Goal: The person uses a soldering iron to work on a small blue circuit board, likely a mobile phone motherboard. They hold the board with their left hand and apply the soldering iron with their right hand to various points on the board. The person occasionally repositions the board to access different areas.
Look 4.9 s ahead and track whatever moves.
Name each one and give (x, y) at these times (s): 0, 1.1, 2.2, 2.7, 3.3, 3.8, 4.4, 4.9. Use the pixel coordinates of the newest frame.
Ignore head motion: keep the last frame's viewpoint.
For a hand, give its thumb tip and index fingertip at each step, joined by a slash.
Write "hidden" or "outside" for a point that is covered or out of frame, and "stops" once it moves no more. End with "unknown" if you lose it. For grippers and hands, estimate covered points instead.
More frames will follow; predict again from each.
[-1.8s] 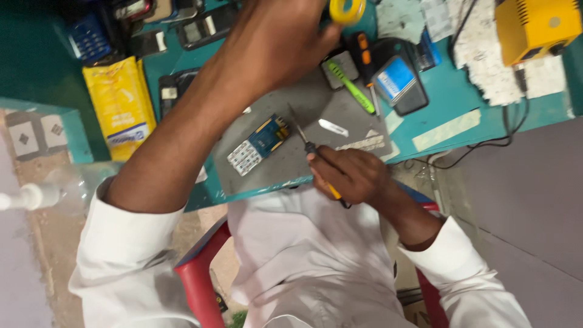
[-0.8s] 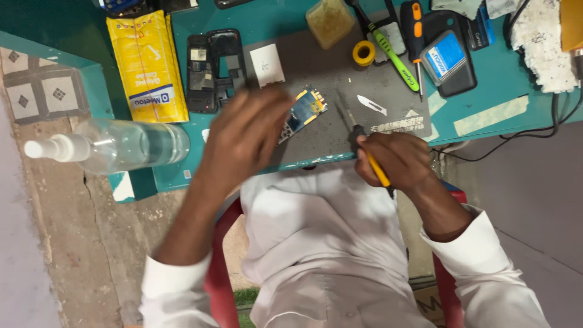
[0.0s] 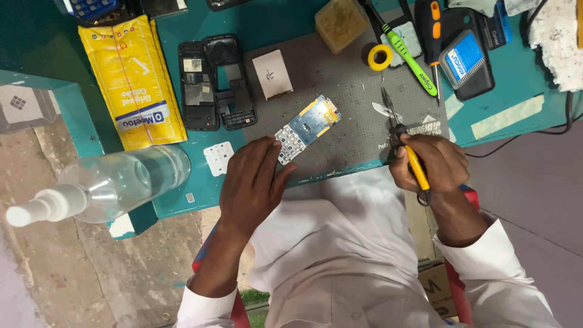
yellow-handled soldering iron: (406, 146) (404, 144) (408, 143) (408, 143) (408, 142) (408, 141) (380, 170) (365, 179)
right hand: (404, 141)/(408, 136) (403, 141)/(408, 136) (406, 141)/(411, 134) (406, 141)/(410, 135) (405, 141)/(411, 135) (405, 139)/(411, 133) (375, 172)/(386, 162) (360, 175)/(368, 173)

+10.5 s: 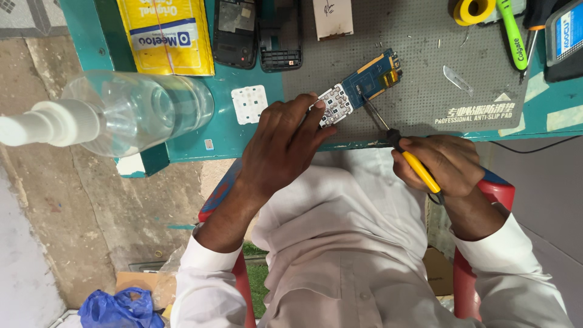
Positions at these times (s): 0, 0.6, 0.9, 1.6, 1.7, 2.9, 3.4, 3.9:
yellow-handled soldering iron: (402, 149) (401, 150) (403, 149) (400, 150) (400, 150) (473, 120) (480, 117) (481, 114)
right hand: (397, 146)/(410, 145) (397, 145)/(410, 147) (397, 146)/(410, 145) (396, 145)/(410, 146) (396, 146)/(410, 146) (468, 124)/(481, 116) (476, 117)/(490, 109) (477, 112)/(491, 106)

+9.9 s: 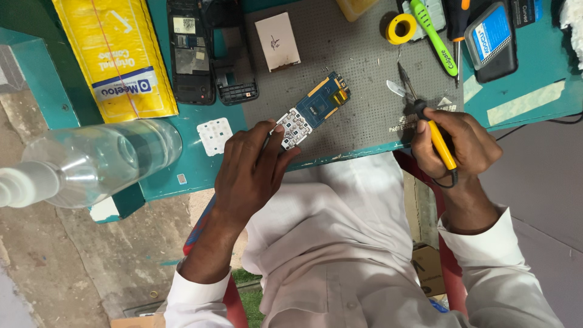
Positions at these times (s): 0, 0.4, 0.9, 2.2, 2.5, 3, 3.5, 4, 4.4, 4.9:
yellow-handled soldering iron: (426, 118) (426, 117) (426, 116) (427, 116) (427, 116) (437, 117) (447, 136) (432, 142) (376, 160) (367, 158)
right hand: (422, 117)/(433, 109) (421, 118)/(433, 112) (422, 120)/(435, 112) (423, 115)/(435, 107) (423, 119)/(433, 108) (434, 117)/(443, 111) (467, 136)/(449, 133) (451, 143)/(432, 140) (373, 162)/(381, 155) (367, 158)/(373, 154)

